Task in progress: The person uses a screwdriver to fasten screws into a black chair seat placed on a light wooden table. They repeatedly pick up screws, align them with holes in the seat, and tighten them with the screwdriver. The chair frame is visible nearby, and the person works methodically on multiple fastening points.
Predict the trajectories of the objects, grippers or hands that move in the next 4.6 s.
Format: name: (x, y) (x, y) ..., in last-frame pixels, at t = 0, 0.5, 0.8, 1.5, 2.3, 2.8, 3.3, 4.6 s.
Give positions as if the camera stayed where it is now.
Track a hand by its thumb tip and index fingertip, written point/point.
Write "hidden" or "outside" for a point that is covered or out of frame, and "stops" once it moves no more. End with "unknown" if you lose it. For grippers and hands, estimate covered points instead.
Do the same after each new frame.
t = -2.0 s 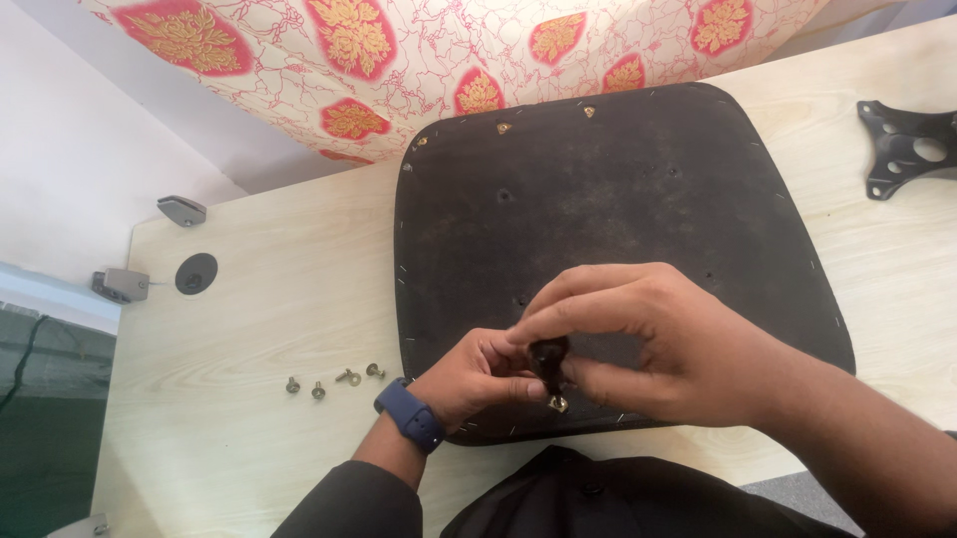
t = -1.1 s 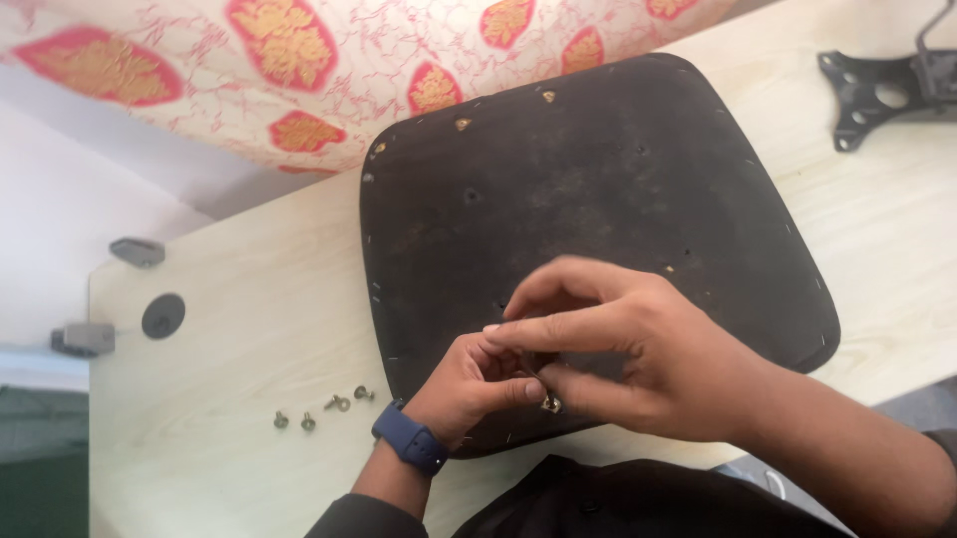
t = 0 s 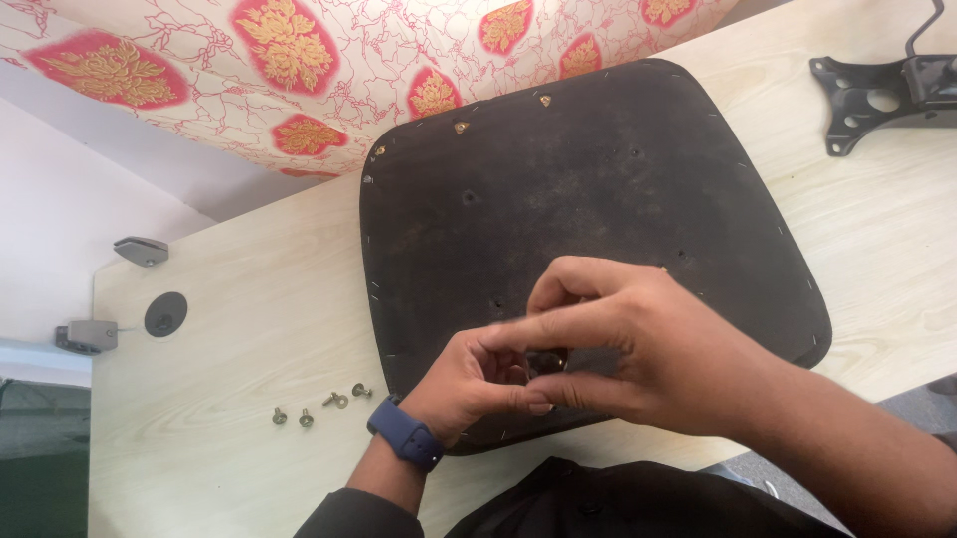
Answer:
dark-handled screwdriver: (546, 363) (538, 342) (536, 340) (525, 370) (546, 341) (542, 341) (521, 362) (522, 358)
left hand: (542, 398)/(555, 350) (534, 387)/(553, 346) (536, 392)/(544, 347) (541, 416)/(549, 363) (542, 391)/(543, 347) (530, 380)/(542, 342) (531, 403)/(543, 342) (526, 401)/(537, 368)
right hand: (538, 407)/(496, 346) (551, 357)/(511, 303) (528, 374)/(495, 319) (523, 410)/(483, 363) (541, 391)/(517, 327) (544, 354)/(510, 313) (516, 409)/(473, 359) (508, 400)/(496, 368)

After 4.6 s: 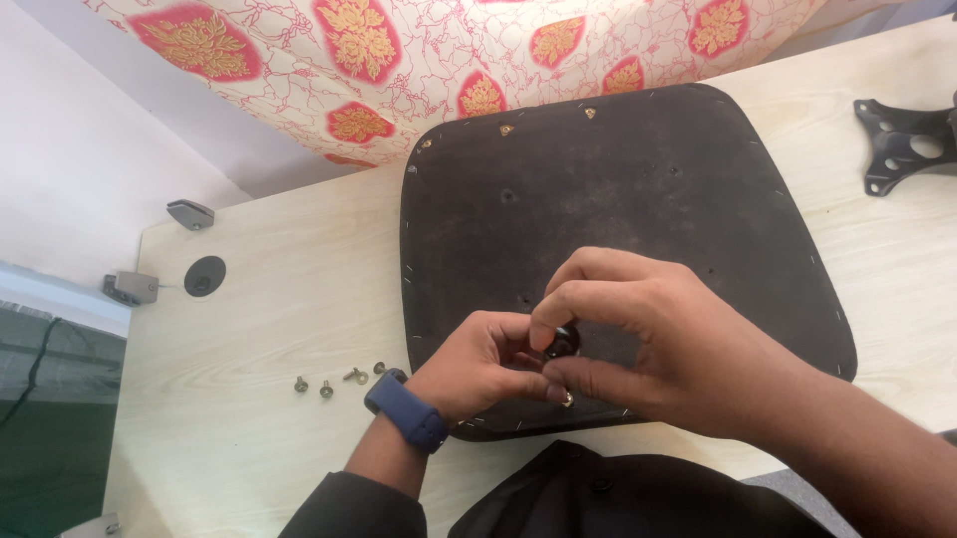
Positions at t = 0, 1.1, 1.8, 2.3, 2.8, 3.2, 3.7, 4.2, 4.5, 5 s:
dark-handled screwdriver: (561, 345) (562, 338) (559, 338) (579, 333) (570, 323) (566, 347) (573, 342) (571, 354) (561, 366) (566, 334)
left hand: (556, 391)/(569, 360) (552, 365)/(567, 337) (558, 374)/(560, 347) (558, 367)/(569, 339) (558, 357)/(573, 335) (553, 363)/(568, 341) (562, 374)/(578, 345) (563, 387)/(568, 338) (565, 385)/(572, 353) (566, 381)/(571, 335)
right hand: (552, 380)/(543, 348) (587, 346)/(522, 288) (569, 379)/(529, 279) (598, 343)/(555, 293) (558, 347)/(541, 289) (562, 372)/(539, 315) (581, 363)/(553, 307) (590, 375)/(530, 329) (553, 395)/(508, 354) (564, 354)/(543, 323)

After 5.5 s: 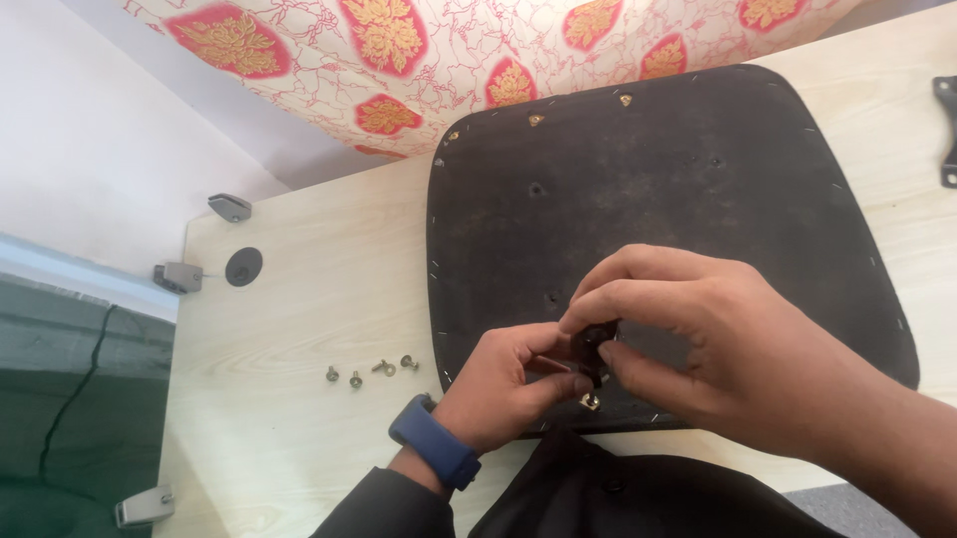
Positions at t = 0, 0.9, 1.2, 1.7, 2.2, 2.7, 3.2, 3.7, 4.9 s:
dark-handled screwdriver: (592, 350) (592, 359) (582, 367) (593, 343) (593, 338) (593, 335) (603, 338) stops
left hand: (590, 384)/(604, 355) (594, 401)/(599, 362) (588, 402)/(597, 368) (588, 376)/(605, 342) (600, 386)/(595, 345) (599, 385)/(615, 334) (597, 374)/(613, 327) (597, 379)/(611, 329) (604, 382)/(604, 320)
right hand: (606, 359)/(573, 332) (605, 385)/(572, 345) (611, 365)/(595, 339) (607, 359)/(591, 313) (598, 366)/(588, 303) (595, 345)/(584, 300) (600, 355)/(579, 315) (603, 360)/(573, 305) (623, 328)/(610, 301)

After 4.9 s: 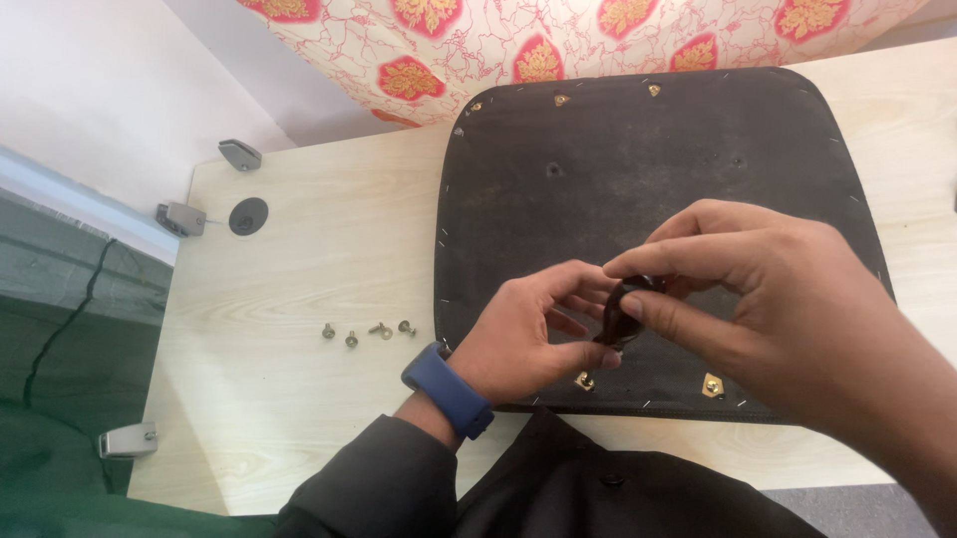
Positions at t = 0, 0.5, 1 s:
right hand: (645, 306)/(632, 279) (644, 316)/(618, 283) (638, 313)/(608, 282)

